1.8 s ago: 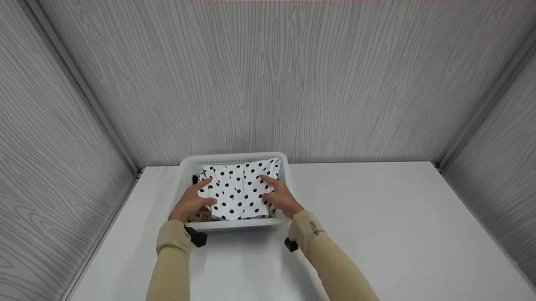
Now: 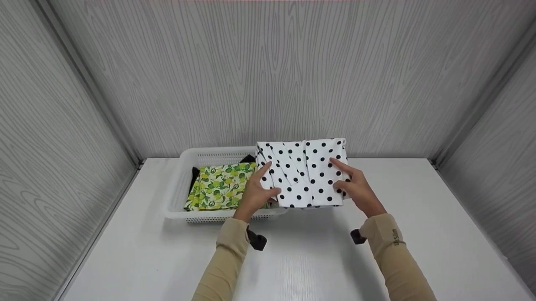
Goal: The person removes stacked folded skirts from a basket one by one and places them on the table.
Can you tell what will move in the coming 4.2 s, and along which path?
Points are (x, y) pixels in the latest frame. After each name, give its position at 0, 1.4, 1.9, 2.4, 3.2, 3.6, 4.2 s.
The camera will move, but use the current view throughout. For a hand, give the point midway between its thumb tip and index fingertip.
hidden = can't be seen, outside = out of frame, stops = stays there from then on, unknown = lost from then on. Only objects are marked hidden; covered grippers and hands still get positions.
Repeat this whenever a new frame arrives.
white skirt with black polka dots: (303, 173) (344, 182) (337, 195) (331, 188) stops
left hand: (272, 171) (316, 181) (309, 193) (300, 193) (312, 185) (283, 181) (256, 181)
right hand: (328, 169) (366, 179) (358, 186) (357, 180) (340, 167) (327, 165) (314, 162)

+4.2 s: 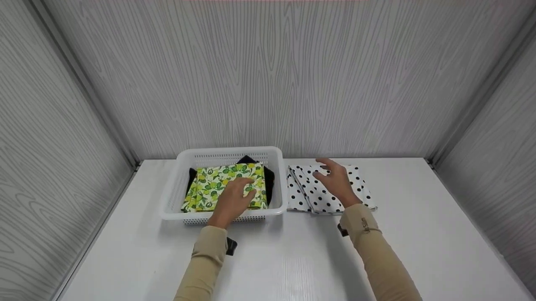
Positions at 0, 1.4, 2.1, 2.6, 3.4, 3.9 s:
left hand: (253, 182) (205, 182) (201, 182) (198, 184) (207, 188) (207, 184)
right hand: (311, 162) (258, 172) (252, 178) (249, 184) stops

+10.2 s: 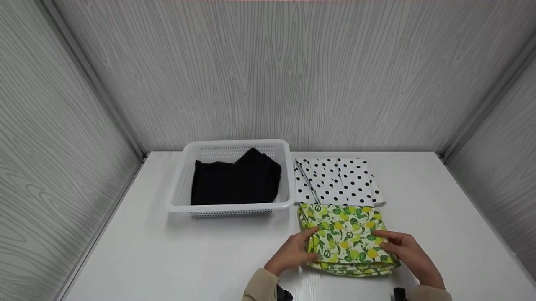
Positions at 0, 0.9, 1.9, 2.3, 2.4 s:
lemon print skirt: (346, 237) (342, 226) stops
left hand: (317, 237) (304, 224) (253, 182) (240, 177) (237, 176)
right hand: (370, 233) (374, 213) (315, 171) (295, 168) (291, 168)

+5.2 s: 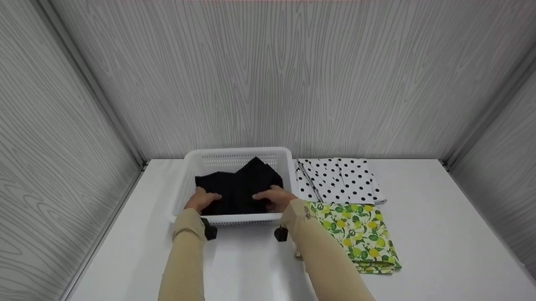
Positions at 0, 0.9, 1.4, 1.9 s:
left hand: (205, 188) (220, 189) (215, 187) (213, 175)
right hand: (260, 189) (259, 186) (253, 188) (261, 176)

